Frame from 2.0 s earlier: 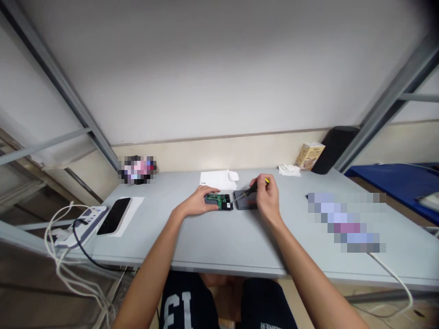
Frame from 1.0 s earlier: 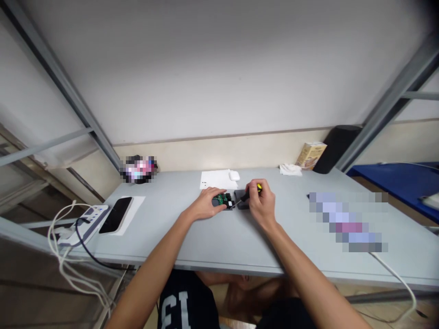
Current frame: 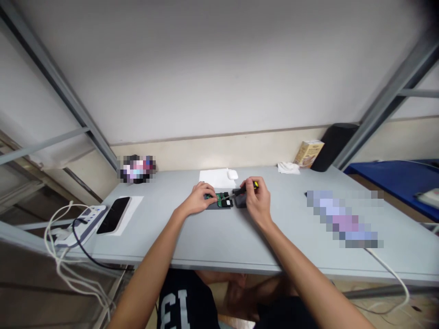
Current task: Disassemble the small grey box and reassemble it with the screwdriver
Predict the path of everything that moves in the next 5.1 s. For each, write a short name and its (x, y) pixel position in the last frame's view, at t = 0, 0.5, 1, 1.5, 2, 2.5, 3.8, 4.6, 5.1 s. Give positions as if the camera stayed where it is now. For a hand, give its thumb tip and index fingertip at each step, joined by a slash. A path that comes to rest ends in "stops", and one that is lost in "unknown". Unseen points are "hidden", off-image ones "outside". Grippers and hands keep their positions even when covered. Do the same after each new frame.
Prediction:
black and yellow screwdriver: (242, 190) (246, 187) (249, 183) (249, 181) (221, 176) (218, 178) (216, 179) (217, 179) (218, 176)
left hand: (217, 199)/(216, 202) (219, 199)/(219, 201) (222, 178)/(221, 179) (217, 176)/(217, 181) (209, 188)/(209, 195) (209, 191)/(210, 196) stops
right hand: (247, 180)/(245, 184) (252, 175)/(249, 181) (246, 179)/(253, 177) (248, 179)/(257, 175) (220, 169)/(221, 162) (217, 171)/(217, 165) (215, 173)/(215, 171) (216, 172)/(215, 168) (219, 171)/(217, 165)

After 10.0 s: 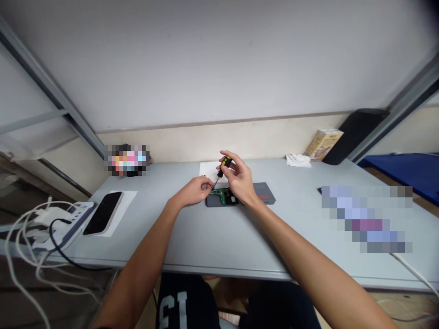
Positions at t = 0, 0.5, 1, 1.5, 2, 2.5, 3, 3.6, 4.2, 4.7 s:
black and yellow screwdriver: (222, 172) (235, 161) (276, 152) (244, 170) (232, 187) (230, 206) (254, 181) (263, 171) (264, 171) (264, 175)
green circuit board: (225, 196) (225, 196) (225, 196) (225, 196) (222, 192) (223, 217) (229, 219) stops
left hand: (209, 189)/(214, 191) (211, 183)/(212, 185) (220, 174)/(221, 175) (218, 202)/(219, 185) (215, 208)/(216, 183) (213, 205)/(214, 180) (209, 196)/(213, 182) (224, 205)/(226, 204) (212, 188)/(216, 191) (215, 204)/(220, 196)
right hand: (222, 166)/(220, 153) (240, 154)/(242, 142) (281, 148)/(289, 137) (236, 173)/(229, 166) (230, 201)/(219, 187) (231, 233)/(213, 209) (246, 198)/(239, 180) (257, 169)/(250, 166) (258, 172)/(251, 168) (258, 176)/(252, 173)

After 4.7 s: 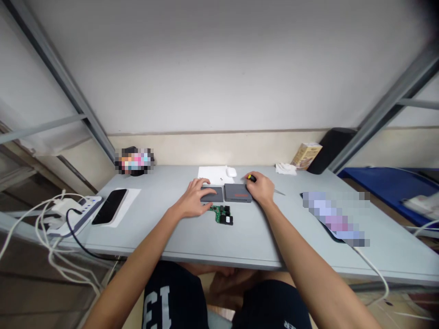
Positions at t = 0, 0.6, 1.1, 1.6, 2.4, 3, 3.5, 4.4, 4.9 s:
black and yellow screwdriver: (256, 180) (260, 190) (261, 191) (261, 189) (257, 192) stops
left hand: (211, 203)/(216, 196) (203, 199)/(209, 188) (207, 202)/(208, 188) (206, 200)/(207, 189) (204, 196)/(206, 186) (204, 195)/(205, 185) (206, 200)/(206, 186) stops
right hand: (250, 181)/(246, 178) (255, 191)/(250, 189) (256, 191)/(251, 190) (257, 189)/(252, 184) (249, 192)/(246, 190) stops

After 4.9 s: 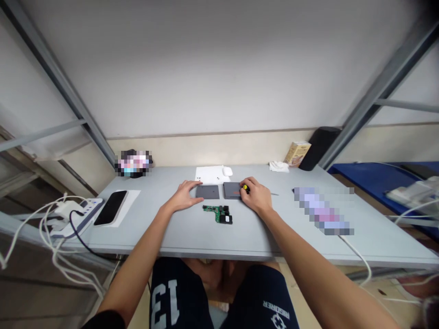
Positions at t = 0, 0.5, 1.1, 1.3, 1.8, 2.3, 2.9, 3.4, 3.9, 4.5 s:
black and yellow screwdriver: (250, 188) (251, 189) (250, 189) (250, 189) (250, 190) (250, 190) (250, 190) (252, 195) (239, 215) (228, 189)
green circuit board: (221, 214) (221, 214) (221, 214) (221, 214) (221, 214) (221, 214) (221, 214) (221, 214) (220, 213) (214, 190)
left hand: (203, 199)/(203, 184) (204, 201)/(203, 184) (204, 202)/(204, 184) (204, 203)/(203, 184) (204, 202)/(202, 184) (204, 201)/(202, 184) (204, 201)/(202, 183) (203, 200)/(201, 183) (201, 201)/(201, 183) (199, 200)/(198, 177)
right hand: (244, 189)/(241, 188) (243, 188)/(240, 187) (240, 185)/(239, 186) (240, 186)/(239, 187) (241, 186)/(240, 187) (241, 186)/(239, 187) (241, 186)/(238, 184) (241, 191)/(238, 192) (223, 221)/(224, 215) (216, 194)/(216, 191)

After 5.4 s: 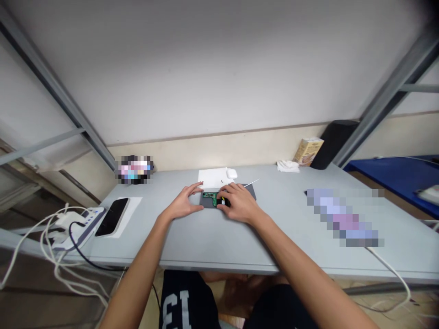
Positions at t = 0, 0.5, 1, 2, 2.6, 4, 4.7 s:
black and yellow screwdriver: (230, 196) (243, 171) (241, 174) (235, 173) (234, 172) (228, 173) (221, 181)
left hand: (203, 208)/(202, 183) (221, 208)/(224, 191) (223, 210)/(224, 196) (226, 212)/(225, 196) (215, 187)/(215, 187) (210, 185)/(213, 182) (208, 189)/(204, 198)
right hand: (218, 205)/(218, 202) (237, 165)/(236, 166) (255, 158)/(245, 168) (236, 165)/(235, 167) (243, 158)/(239, 166) (232, 164)/(230, 166) (222, 171)/(222, 175)

